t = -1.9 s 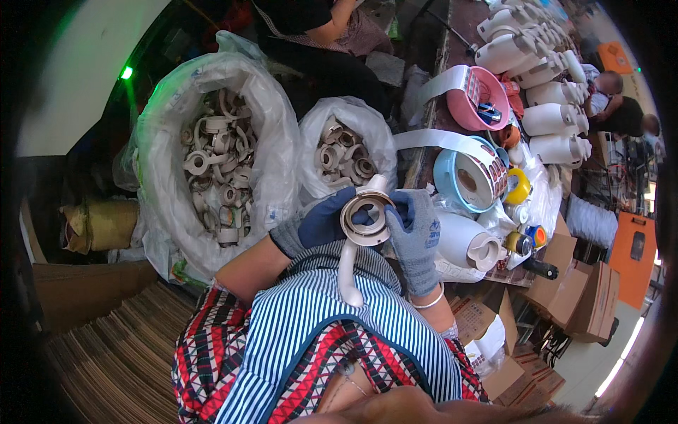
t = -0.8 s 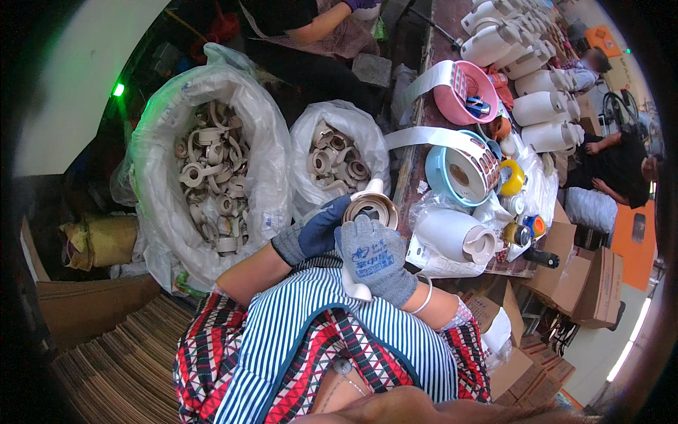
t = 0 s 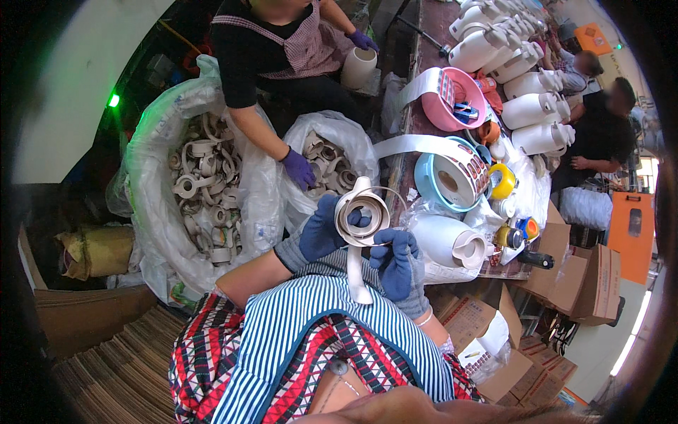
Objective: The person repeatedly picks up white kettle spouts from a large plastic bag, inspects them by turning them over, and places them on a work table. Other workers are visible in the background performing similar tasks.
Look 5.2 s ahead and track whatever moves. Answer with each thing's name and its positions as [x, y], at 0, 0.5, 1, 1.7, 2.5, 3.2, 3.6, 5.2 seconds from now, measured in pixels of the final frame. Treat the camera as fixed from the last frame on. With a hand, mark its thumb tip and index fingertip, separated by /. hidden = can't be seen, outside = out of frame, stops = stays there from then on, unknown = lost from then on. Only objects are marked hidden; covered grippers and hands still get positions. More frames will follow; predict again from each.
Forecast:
white kettle spout with handle: [361, 218] [367, 222] [367, 223] [364, 226] [369, 217] [365, 210] [368, 202] hidden
thin copper-colored ring: [376, 216] [367, 228] [368, 227] [364, 225] [368, 218] [364, 211] [367, 203] hidden
left hand: [333, 200]/[360, 198] [348, 208]/[369, 197] [347, 206]/[369, 200] [345, 216]/[362, 202] [353, 224]/[370, 200] [345, 208]/[361, 188] [341, 202]/[356, 184] [300, 186]/[301, 187]
right hand: [402, 237]/[384, 237] [391, 246]/[380, 247] [387, 242]/[402, 212] [386, 244]/[389, 217] [385, 241]/[384, 206] [401, 228]/[388, 202] [391, 217]/[390, 197] [390, 271]/[390, 268]

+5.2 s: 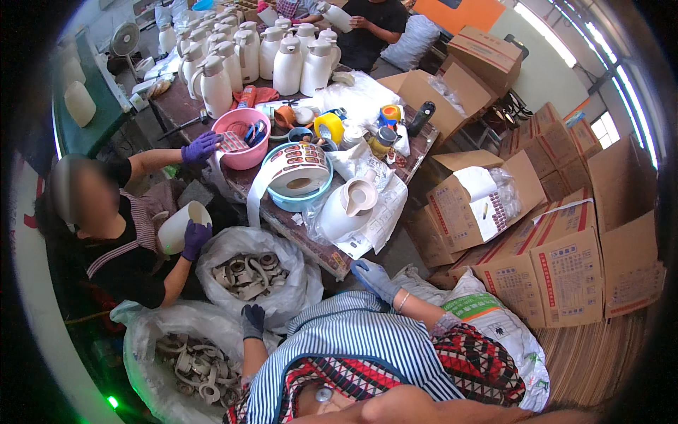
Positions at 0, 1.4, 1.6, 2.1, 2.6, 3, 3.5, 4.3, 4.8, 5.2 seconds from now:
left hand: [253, 305]/[254, 304] [332, 312]/[327, 308] [333, 309]/[328, 306] [327, 303]/[322, 298] [380, 239]/[375, 245] [386, 218]/[381, 222] [379, 237]/[370, 236] [374, 239]/[375, 240] [375, 242]/[376, 241] [380, 242]/[377, 245]
right hand: [353, 270]/[352, 267] [387, 132]/[383, 129] [384, 150]/[380, 143] [414, 159]/[412, 156] [387, 151]/[379, 141] [402, 86]/[402, 83] [391, 51]/[389, 55] [398, 42]/[396, 40] [398, 39]/[395, 39] [386, 52]/[385, 51]

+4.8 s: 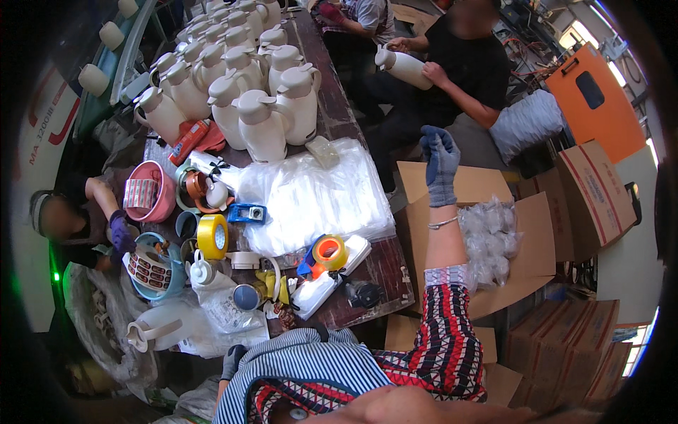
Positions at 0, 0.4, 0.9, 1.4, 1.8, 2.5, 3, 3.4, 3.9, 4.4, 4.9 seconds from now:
left hand: [239, 347]/[244, 346] [247, 349]/[244, 349] [248, 349]/[245, 349] [241, 339]/[239, 340] [230, 328]/[232, 330] [239, 350]/[245, 351] [241, 328]/[237, 321] [249, 330]/[245, 323] [247, 338]/[244, 337] [225, 362]/[233, 362] [195, 359]/[194, 355]
right hand: [431, 132]/[427, 129] [397, 148]/[397, 144] [407, 207]/[399, 205] [363, 292]/[344, 285] [334, 335]/[323, 315] [297, 250]/[291, 239] [286, 270]/[286, 252] [368, 197]/[381, 176] [406, 188]/[405, 164] [303, 292]/[294, 260] [199, 359]/[173, 319]

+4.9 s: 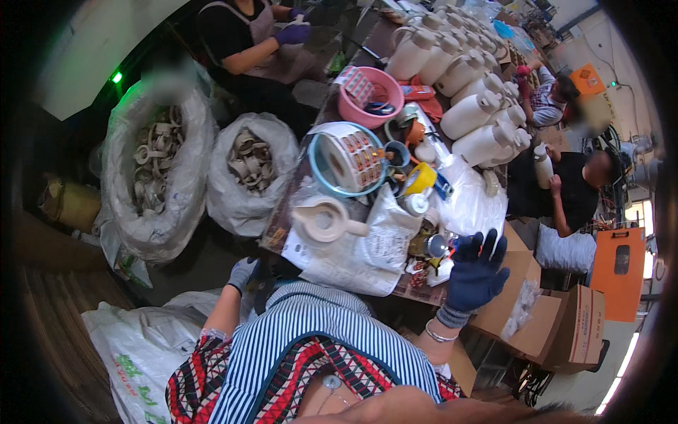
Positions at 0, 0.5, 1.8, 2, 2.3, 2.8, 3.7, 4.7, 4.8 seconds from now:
white kettle spout with handle: hidden hidden [152, 156] [164, 140] [212, 133] [251, 169] [245, 182] [265, 175] [266, 174]
thin copper-colored ring: hidden hidden [150, 157] [168, 141] [214, 140] [249, 176] [242, 186] [264, 177] [264, 176]
left hand: [269, 271]/[267, 266] [325, 273]/[332, 235] [153, 167]/[157, 167] [148, 161]/[157, 158] [186, 144]/[200, 153] [218, 168]/[270, 157] [236, 170]/[259, 171] [236, 150]/[267, 165] [237, 149]/[268, 164]
right hand: [508, 272]/[504, 237] [360, 232]/[348, 195] [165, 161]/[176, 161] [174, 143]/[193, 123] [213, 129]/[248, 102] [258, 188]/[292, 164] [243, 216]/[272, 195] unknown

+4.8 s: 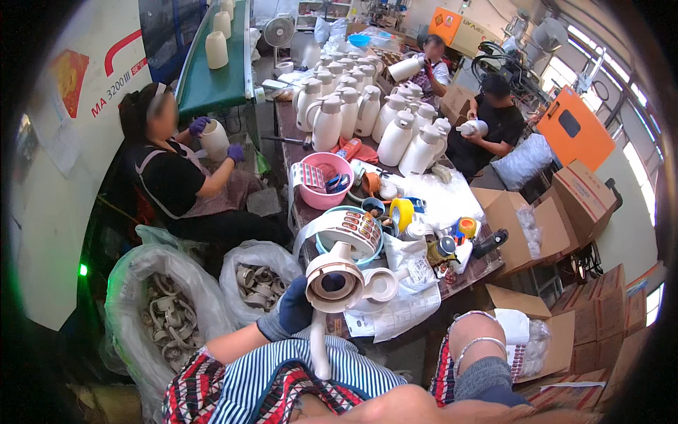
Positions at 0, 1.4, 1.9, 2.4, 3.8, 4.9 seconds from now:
white kettle spout with handle: [334, 282] [317, 268] [314, 272] [304, 292] [299, 307] [295, 307]
thin copper-colored ring: [334, 284] [316, 270] [314, 273] [306, 293] [298, 305] [294, 306]
left hand: [298, 279]/[328, 275] [289, 274]/[308, 261] [282, 278]/[301, 265] [274, 282]/[299, 279] [275, 301]/[294, 290] [270, 295]/[293, 291]
right hand: outside [438, 184]/[437, 179] [352, 289]/[358, 263] [320, 290]/[327, 268] [316, 299]/[319, 290] [312, 292]/[315, 284]

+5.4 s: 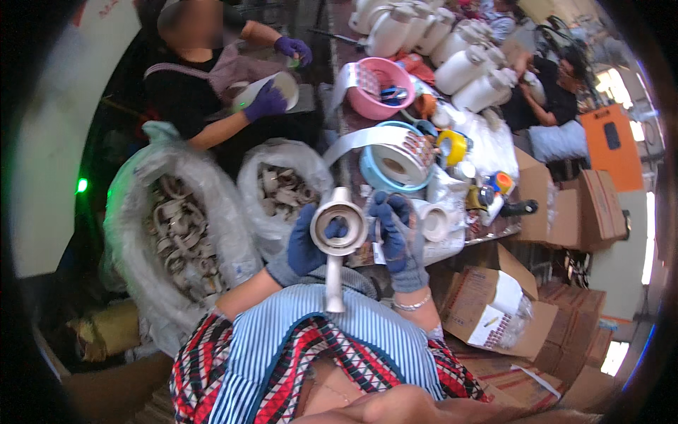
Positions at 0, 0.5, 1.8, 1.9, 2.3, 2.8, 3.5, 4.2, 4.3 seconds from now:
white kettle spout with handle: [339, 227] [341, 229] [348, 239] [350, 240] [344, 236] [345, 237] [347, 236] stops
thin copper-colored ring: [391, 220] [416, 228] [353, 233] [356, 232] [345, 235] [346, 235] [348, 234] [352, 242] [352, 242]
left hand: [305, 209]/[336, 207] [319, 224]/[335, 203] [342, 213]/[350, 210] [344, 212]/[352, 212] [318, 201]/[350, 203] [331, 215]/[344, 203] [339, 229]/[343, 208] [329, 224]/[346, 207] [330, 226]/[344, 207]
right hand: [383, 209]/[383, 196] [402, 211]/[390, 202] [401, 217]/[401, 196] [385, 233]/[387, 213] [370, 235]/[374, 222] [370, 235]/[373, 221] [377, 226]/[379, 210] [376, 224]/[370, 211] [375, 226]/[369, 212]

